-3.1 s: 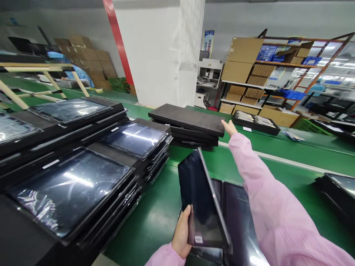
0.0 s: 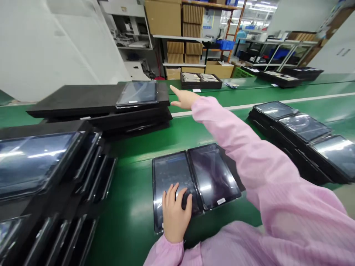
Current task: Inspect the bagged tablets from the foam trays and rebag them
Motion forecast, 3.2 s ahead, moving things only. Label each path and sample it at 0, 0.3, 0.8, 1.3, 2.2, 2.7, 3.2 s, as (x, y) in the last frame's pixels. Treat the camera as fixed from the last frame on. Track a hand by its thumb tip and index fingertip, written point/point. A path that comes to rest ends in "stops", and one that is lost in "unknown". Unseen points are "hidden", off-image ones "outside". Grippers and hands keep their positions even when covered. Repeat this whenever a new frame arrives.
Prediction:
left hand: (186, 196)/(187, 191) (210, 207)/(210, 194) (207, 197)/(208, 189) (200, 191)/(195, 175) (157, 115)/(153, 105) (162, 101)/(165, 95) (213, 145)/(211, 137)

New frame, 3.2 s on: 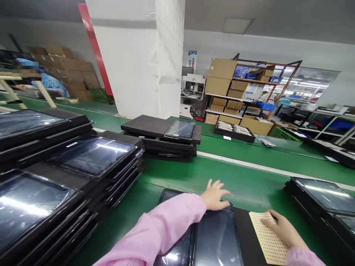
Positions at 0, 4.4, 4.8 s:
yellow sticker sheet: (270, 236) hidden (196, 131)

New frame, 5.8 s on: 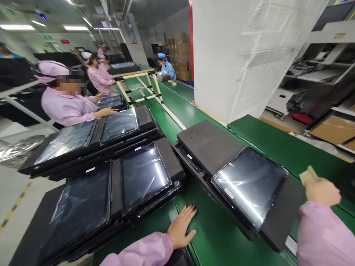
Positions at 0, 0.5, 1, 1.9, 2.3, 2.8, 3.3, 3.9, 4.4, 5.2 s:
bagged black tablet: (180, 259) (180, 259) (180, 259) (180, 259) (180, 259) outside outside outside outside outside
yellow sticker sheet: (236, 159) (207, 151) (210, 155) (208, 158) stops
left hand: (193, 232)/(196, 211) (198, 229)/(201, 209) (201, 230)/(203, 210) (198, 221)/(203, 208) outside/(171, 240) outside outside outside outside outside

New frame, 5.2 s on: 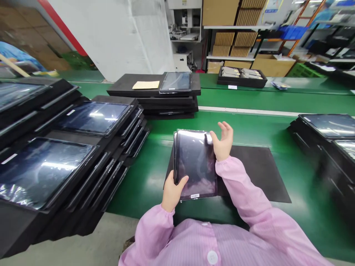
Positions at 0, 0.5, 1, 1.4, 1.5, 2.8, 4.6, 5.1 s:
bagged black tablet: (176, 163) (223, 148) (226, 147) (236, 155) (235, 154) (239, 152) (240, 167) (216, 143)
bagged black tablet: (196, 164) (219, 159) (218, 149) (226, 156) (226, 155) (228, 154) (228, 167) (212, 144)
left hand: (187, 175)/(183, 173) (203, 169)/(200, 165) (206, 115)/(210, 125) (223, 119)/(224, 126) (223, 119)/(224, 126) (223, 122)/(229, 124) (210, 125)/(215, 132) (202, 103)/(209, 111)
right hand: (208, 130)/(218, 123) (240, 149)/(236, 155) (217, 184)/(223, 136) (237, 152)/(231, 129) (238, 150)/(231, 129) (237, 155)/(236, 126) (238, 176)/(237, 139) (219, 180)/(212, 144)

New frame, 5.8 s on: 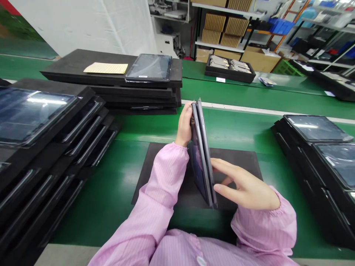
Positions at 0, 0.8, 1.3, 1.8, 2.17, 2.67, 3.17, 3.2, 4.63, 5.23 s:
bagged black tablet: (206, 153) (210, 155) (210, 156) (224, 171) (224, 175) (230, 174) (224, 173) (222, 172) (226, 174) (226, 180)
bagged black tablet: (200, 155) (202, 157) (203, 158) (213, 172) (214, 176) (219, 171) (213, 175) (210, 173) (215, 175) (215, 180)
left hand: (190, 106)/(198, 111) (194, 109)/(202, 110) (193, 109)/(200, 110) (213, 123)/(223, 116) (214, 127)/(226, 120) (208, 135)/(211, 122) (199, 129)/(204, 129) (200, 129)/(205, 129) (209, 129)/(210, 134) (208, 145)/(214, 141)
right hand: (216, 186)/(196, 161) (220, 198)/(200, 165) (220, 182)/(201, 157) (226, 163)/(210, 166) (228, 164)/(221, 182) (213, 171)/(209, 163) unknown

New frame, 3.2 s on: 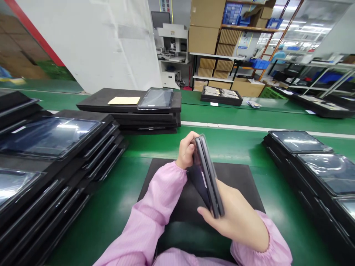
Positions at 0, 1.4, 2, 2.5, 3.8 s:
bagged black tablet: (211, 176) (213, 177) (214, 181) (199, 173) (199, 164)
bagged black tablet: (202, 177) (205, 178) (205, 182) (194, 174) (194, 167)
left hand: (191, 141)/(197, 143) (198, 141)/(202, 147) (197, 153)/(205, 152) (179, 128)/(189, 136) (181, 127)/(189, 132)
right hand: (205, 204)/(199, 187) (212, 212)/(198, 172) (205, 211)/(198, 168) (203, 211)/(194, 177) (205, 193)/(203, 197)

